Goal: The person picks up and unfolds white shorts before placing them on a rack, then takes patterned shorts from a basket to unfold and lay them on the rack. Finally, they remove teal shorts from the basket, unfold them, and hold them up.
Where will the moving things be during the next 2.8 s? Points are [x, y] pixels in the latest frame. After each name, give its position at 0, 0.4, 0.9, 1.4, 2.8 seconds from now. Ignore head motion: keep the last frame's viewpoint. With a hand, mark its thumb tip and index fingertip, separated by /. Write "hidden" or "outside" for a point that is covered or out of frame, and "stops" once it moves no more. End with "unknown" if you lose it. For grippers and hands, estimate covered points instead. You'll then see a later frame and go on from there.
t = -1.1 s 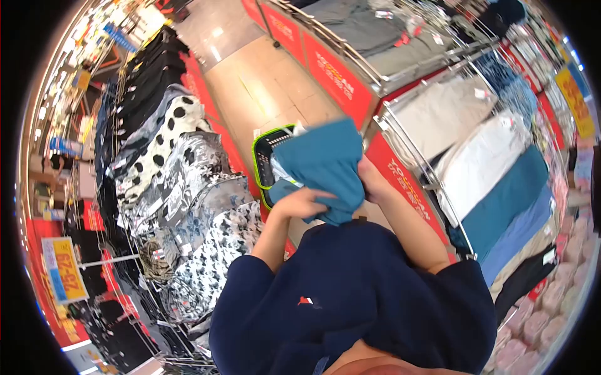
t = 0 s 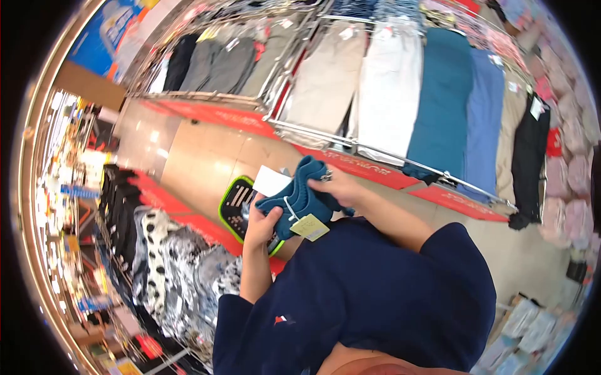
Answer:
teal shorts: [300, 199] [287, 178] [269, 173] [238, 165] [233, 169]
left hand: [280, 207]/[274, 182] [262, 179]/[264, 172] [205, 182]/[206, 173] [158, 187]/[156, 179] [157, 183]/[158, 184]
right hand: [308, 182]/[300, 168] [299, 228]/[294, 190] [304, 137]/[303, 139] [285, 83]/[291, 80] [292, 100]/[306, 89]

